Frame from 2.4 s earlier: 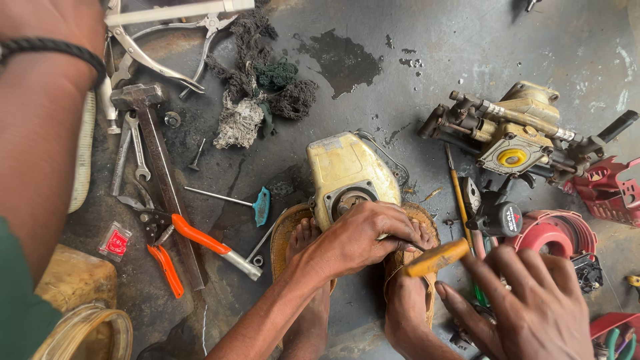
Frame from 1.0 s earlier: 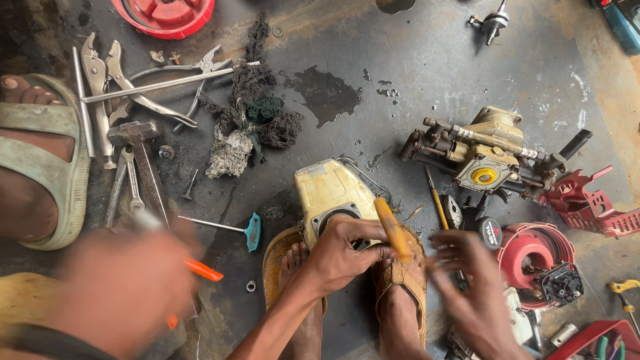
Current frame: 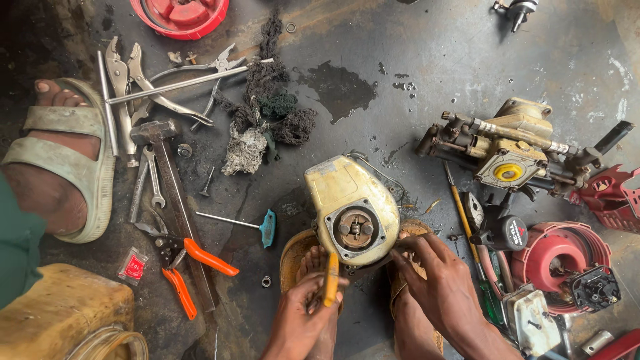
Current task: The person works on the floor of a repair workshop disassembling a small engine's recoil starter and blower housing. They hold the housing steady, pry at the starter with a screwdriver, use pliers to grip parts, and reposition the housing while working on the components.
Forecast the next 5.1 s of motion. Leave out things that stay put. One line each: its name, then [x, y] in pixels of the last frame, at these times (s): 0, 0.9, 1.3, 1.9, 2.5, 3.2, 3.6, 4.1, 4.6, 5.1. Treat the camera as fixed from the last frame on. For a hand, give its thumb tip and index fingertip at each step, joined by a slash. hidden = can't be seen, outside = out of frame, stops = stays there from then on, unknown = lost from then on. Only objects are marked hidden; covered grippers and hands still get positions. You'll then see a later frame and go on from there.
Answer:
yellow T-handle wrench: [331, 279] [338, 265] stops
left hand: [335, 297]/[338, 288] [344, 281]/[345, 280] [344, 279]/[344, 282] [344, 282]/[346, 282] [345, 281]/[344, 284] [346, 280]/[345, 275] [344, 283]/[343, 281] [343, 283]/[344, 275] stops

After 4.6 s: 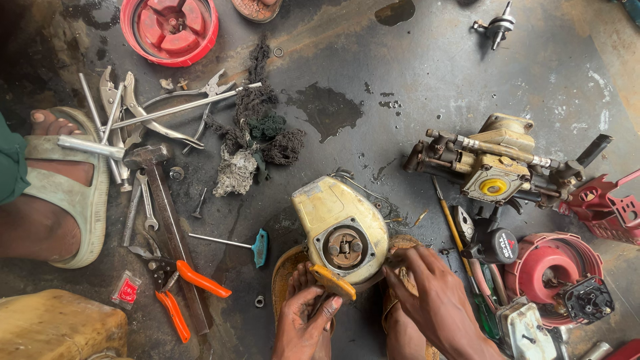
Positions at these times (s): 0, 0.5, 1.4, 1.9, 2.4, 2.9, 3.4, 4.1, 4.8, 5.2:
yellow T-handle wrench: [332, 282] [332, 283] [332, 283] [339, 283] [343, 283] [349, 282] [356, 281] [356, 283] [372, 311] [373, 311]
dark flat metal bracket: hidden hidden hidden hidden hidden hidden [375, 278] [383, 275] [410, 319] [422, 317]
left hand: [337, 300]/[338, 292] [336, 299]/[339, 291] [336, 300]/[339, 291] [341, 299]/[339, 294] [345, 298]/[344, 298] [348, 298]/[347, 291] [351, 298]/[349, 281] [353, 302]/[352, 290] [365, 329]/[358, 315] [361, 320]/[346, 303]
right hand: [390, 274]/[393, 257] [393, 274]/[392, 257] [392, 272]/[391, 256] [395, 276]/[398, 255] [396, 269]/[398, 257] [397, 272]/[395, 256] [400, 268]/[406, 254] [415, 276]/[420, 250] [456, 278]/[456, 260] [461, 271]/[463, 258]

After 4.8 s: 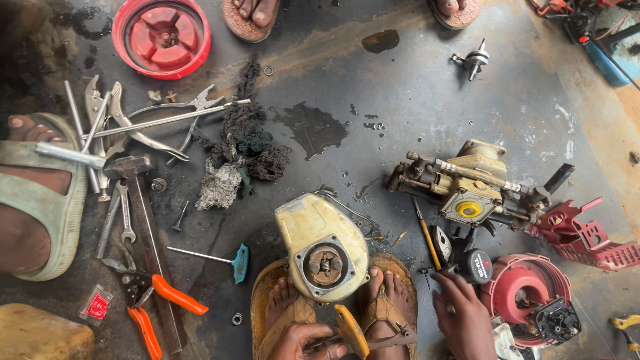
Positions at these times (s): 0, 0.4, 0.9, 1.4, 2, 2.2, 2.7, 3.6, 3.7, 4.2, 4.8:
yellow T-handle wrench: [351, 331] [352, 331] [382, 325] [384, 333] [388, 319] [370, 297] [365, 308] [351, 308] [348, 310] [418, 316] [462, 257]
cream engine blower housing: [322, 247] [322, 247] [322, 247] [322, 247] [322, 247] [322, 247] [322, 247] [322, 247] [322, 247] [322, 247] [320, 233]
dark flat metal bracket: [388, 340] [398, 339] [407, 333] [409, 337] [424, 343] [449, 301] [455, 241] [479, 243] stops
left hand: [344, 349]/[337, 335] [340, 341]/[325, 323] [380, 340]/[387, 331] [373, 342]/[356, 317] [374, 337]/[377, 325] [364, 322]/[364, 310] [356, 334]/[354, 315] [337, 335]/[338, 316] [333, 329]/[340, 315] [392, 320]/[392, 311] [408, 247]/[414, 249]
right hand: [435, 298]/[434, 280] [438, 291]/[440, 279] [417, 355]/[413, 339] [414, 353]/[418, 331] [435, 348]/[431, 335] [450, 312]/[450, 303] [468, 249]/[465, 240] [485, 242]/[499, 235] [491, 247]/[504, 238] [408, 321]/[407, 304] [444, 268]/[455, 252]

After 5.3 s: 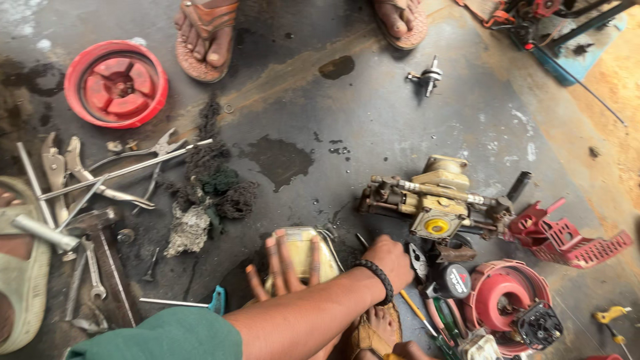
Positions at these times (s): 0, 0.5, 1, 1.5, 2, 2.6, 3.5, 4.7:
yellow T-handle wrench: [392, 356] [414, 344] [397, 279] [357, 298] [362, 290] hidden hidden [406, 325]
cream engine blower housing: [305, 265] [321, 278] [306, 269] [310, 268] [311, 265] [307, 268] [299, 264] [309, 268]
left hand: [394, 278]/[391, 279] [363, 167]/[346, 170] [362, 304]/[306, 235] [358, 305]/[312, 233] [357, 302]/[322, 233] [356, 309]/[321, 237] [336, 296]/[308, 228] [332, 326]/[347, 247]
right hand: [249, 325]/[253, 268] [399, 328]/[400, 300] [382, 282]/[390, 257] [363, 299]/[356, 262] [360, 288]/[368, 282] [364, 306]/[369, 296] [352, 300]/[352, 289] [387, 324]/[396, 308]

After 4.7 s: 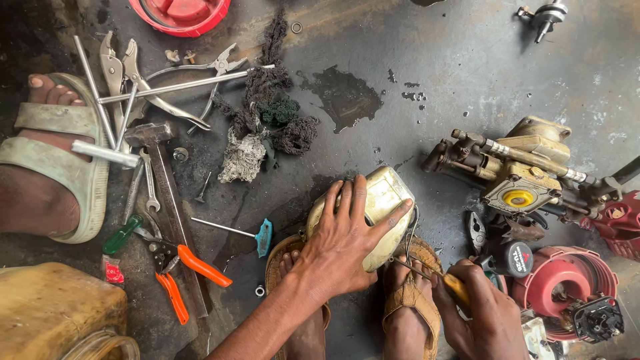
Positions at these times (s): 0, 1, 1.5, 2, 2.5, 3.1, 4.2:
yellow T-handle wrench: [457, 291] [451, 260] [445, 266] [435, 256] [415, 238] [418, 257] [416, 254]
left hand: [374, 276]/[409, 202] [405, 264]/[402, 186] [408, 262]/[398, 185] [404, 264]/[393, 179] [398, 248]/[386, 175] [396, 260]/[395, 186] [391, 271]/[403, 200]
right hand: [435, 286]/[449, 272] [434, 263]/[441, 247] [433, 255]/[442, 261] [424, 253]/[433, 257] [411, 242]/[425, 247] [419, 259]/[431, 259] [408, 260]/[421, 255]

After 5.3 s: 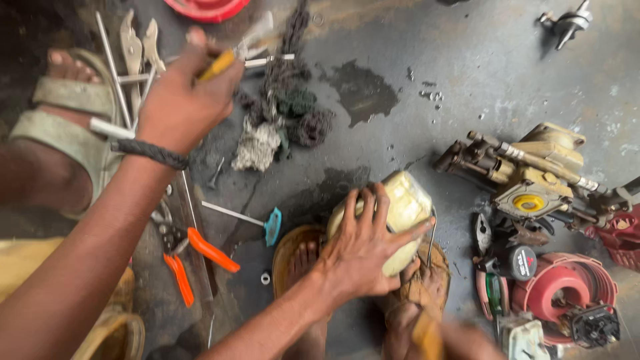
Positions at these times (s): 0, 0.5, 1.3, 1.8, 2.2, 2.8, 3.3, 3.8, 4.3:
yellow T-handle wrench: [428, 336] [535, 283] [477, 230] [432, 259] [433, 266] [448, 247] [443, 248] [421, 264] [402, 279]
cream engine blower housing: [384, 222] [387, 241] [391, 244] [382, 248] [372, 235] [379, 216] [377, 209] [378, 206] [383, 204]
left hand: [413, 271]/[438, 217] [368, 270]/[439, 254] [386, 301]/[393, 198] [390, 291]/[403, 205] [419, 254]/[385, 176] [418, 265]/[398, 175] [403, 264]/[380, 165] [371, 250]/[378, 165] [368, 241]/[391, 166]
right hand: [447, 316]/[451, 286] [508, 283]/[500, 276] [455, 223]/[452, 220] [424, 261]/[431, 234] [425, 265]/[436, 249] [431, 245]/[449, 232] [425, 257]/[438, 216] [384, 292]/[393, 248] [419, 276]/[419, 268]

